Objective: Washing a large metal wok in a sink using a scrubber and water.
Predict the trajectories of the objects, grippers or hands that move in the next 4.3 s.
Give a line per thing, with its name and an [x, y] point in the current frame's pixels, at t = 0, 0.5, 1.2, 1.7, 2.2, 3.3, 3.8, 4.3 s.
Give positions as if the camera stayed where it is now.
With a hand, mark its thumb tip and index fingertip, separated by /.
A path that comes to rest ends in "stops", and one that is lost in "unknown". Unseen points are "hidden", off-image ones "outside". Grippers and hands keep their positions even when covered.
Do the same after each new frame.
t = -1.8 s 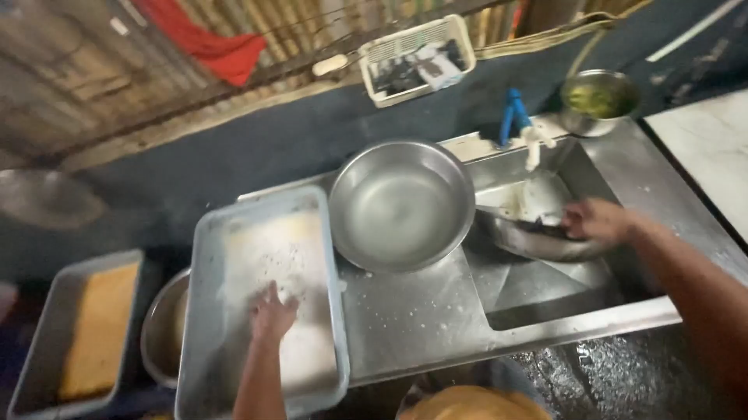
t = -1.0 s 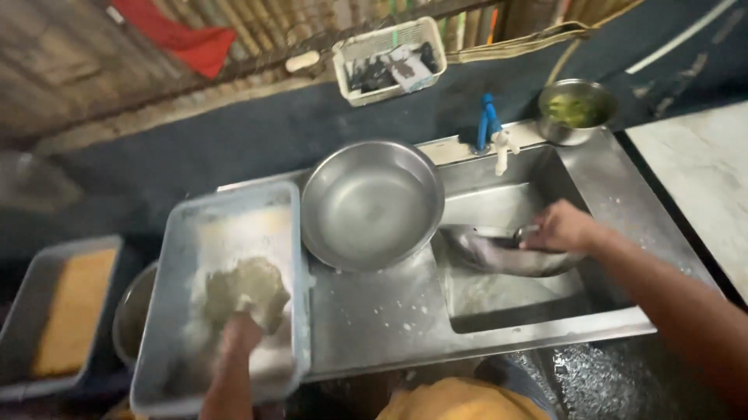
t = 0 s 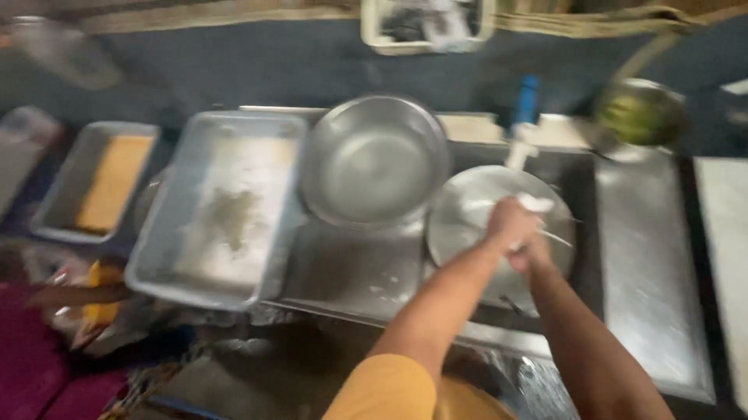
large metal wok: [497, 233] [505, 230] [503, 224] [503, 228] [504, 233] [506, 231] [505, 236] [513, 231]
left hand: [538, 215]/[527, 213] [243, 201]/[245, 184] [320, 155]/[339, 151] [541, 196]/[529, 196] [252, 205]/[234, 187] [537, 222]/[535, 216] [238, 173]/[216, 170] [463, 220]/[466, 210]
right hand: [521, 229]/[517, 232] [547, 280]/[571, 283] [556, 283]/[551, 288] [549, 287]/[543, 290] [559, 285]/[562, 291] [547, 284]/[546, 287] [547, 297]/[547, 308] [561, 287]/[575, 273]

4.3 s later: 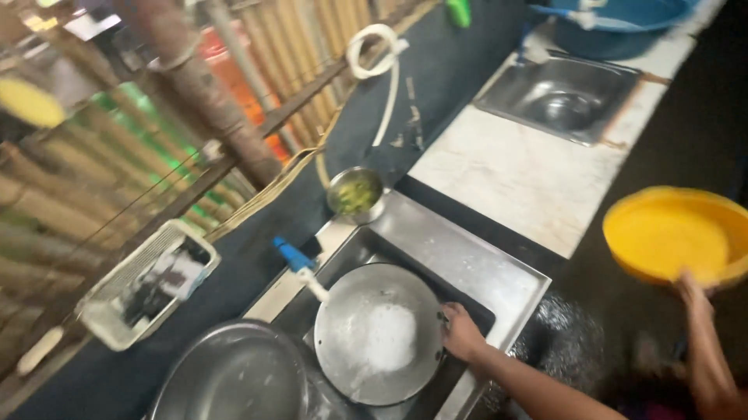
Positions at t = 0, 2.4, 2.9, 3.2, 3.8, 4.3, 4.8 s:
steel wool scrubber: hidden outside outside outside [452, 144] [376, 348] [368, 387]
right hand: [443, 326]/[437, 307] outside outside outside [456, 140]/[450, 136] [454, 322]/[450, 303] [440, 319]/[441, 325]

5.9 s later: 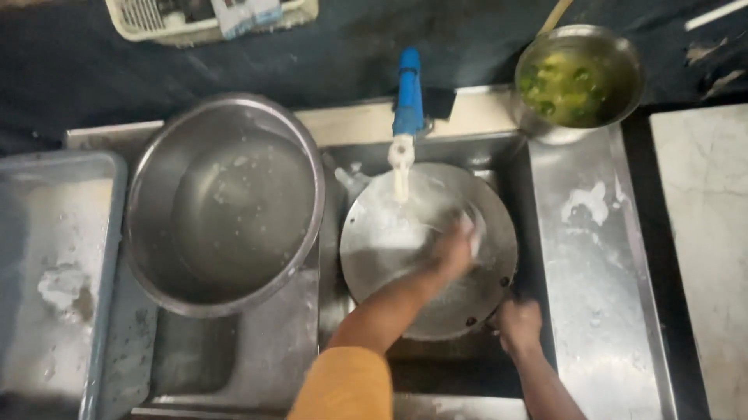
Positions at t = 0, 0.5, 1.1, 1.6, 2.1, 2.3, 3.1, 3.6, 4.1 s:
steel wool scrubber: [460, 231] [454, 198] [482, 216] [468, 197] [488, 233] [475, 220] [420, 280] [395, 234] [375, 203]
left hand: [463, 244]/[459, 218] [469, 212]/[459, 194] [480, 220]/[487, 197] [485, 201]/[480, 198] [478, 241]/[492, 213] [479, 245]/[481, 228] [439, 271]/[432, 250] [426, 250]/[410, 224] [392, 218]/[396, 202]

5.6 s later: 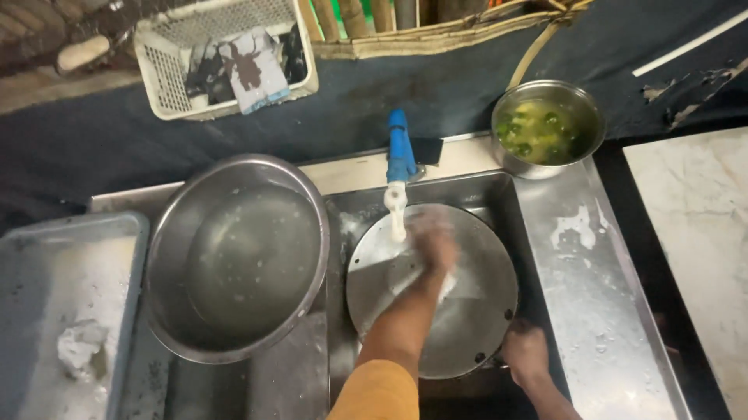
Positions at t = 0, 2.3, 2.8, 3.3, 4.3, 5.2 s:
steel wool scrubber: [428, 226] [355, 243] [411, 252] [435, 338] [482, 317] [338, 348]
left hand: [437, 232]/[438, 230] [363, 249]/[358, 256] [421, 236]/[406, 225] [457, 338]/[438, 334] [472, 326]/[474, 296] [337, 363]/[341, 330]
right hand: [512, 331]/[504, 338] [511, 321]/[504, 337] [504, 337]/[508, 348] [513, 317]/[505, 352] [512, 327]/[507, 347] [456, 372]/[463, 366]

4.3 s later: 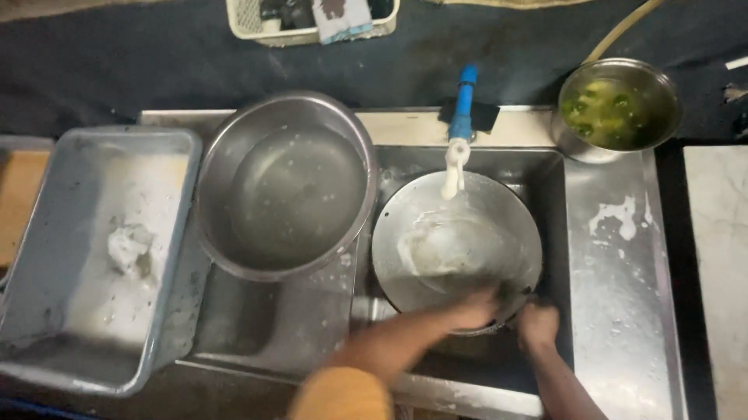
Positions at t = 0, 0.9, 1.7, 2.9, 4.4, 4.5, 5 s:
large metal wok: [457, 251] [456, 269] [486, 290] [445, 275] [423, 356] [441, 343] [485, 310]
steel wool scrubber: [500, 296] [376, 296] [469, 293] [439, 211] [473, 315] [448, 250] [477, 318]
left hand: [489, 303]/[496, 276] [374, 309]/[380, 281] [473, 312]/[492, 289] [457, 210]/[452, 218] [485, 318]/[496, 309] [470, 273]/[471, 273] [483, 347]/[491, 326]
right hand: [529, 311]/[520, 327] [470, 340]/[476, 337] [556, 258]/[551, 269] [480, 324]/[468, 333] [444, 369]/[456, 371] [458, 370]/[475, 359] [526, 345]/[530, 357]

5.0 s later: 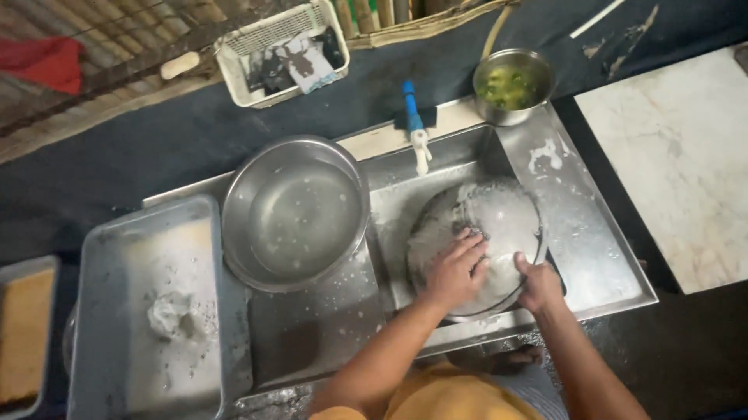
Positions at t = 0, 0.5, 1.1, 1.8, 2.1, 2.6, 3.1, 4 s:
large metal wok: [477, 247] [523, 226] [523, 217] [521, 221] [521, 219] [524, 217] [531, 210] [522, 223]
steel wool scrubber: [471, 243] [509, 221] [478, 194] [504, 220] [517, 204] [478, 230] [455, 196] [536, 211]
left hand: [483, 260]/[483, 245] [510, 220]/[512, 206] [501, 195]/[498, 199] [484, 213]/[478, 207] [472, 179]/[466, 179] [488, 213]/[477, 209] [459, 183]/[458, 185] [548, 217]/[544, 202]
right hand: [513, 257]/[522, 271] [581, 234]/[582, 242] [593, 226]/[577, 239] [590, 226]/[585, 227] [598, 225]/[584, 237] [596, 220]/[582, 232] [598, 223]/[590, 240] [574, 244]/[564, 235]

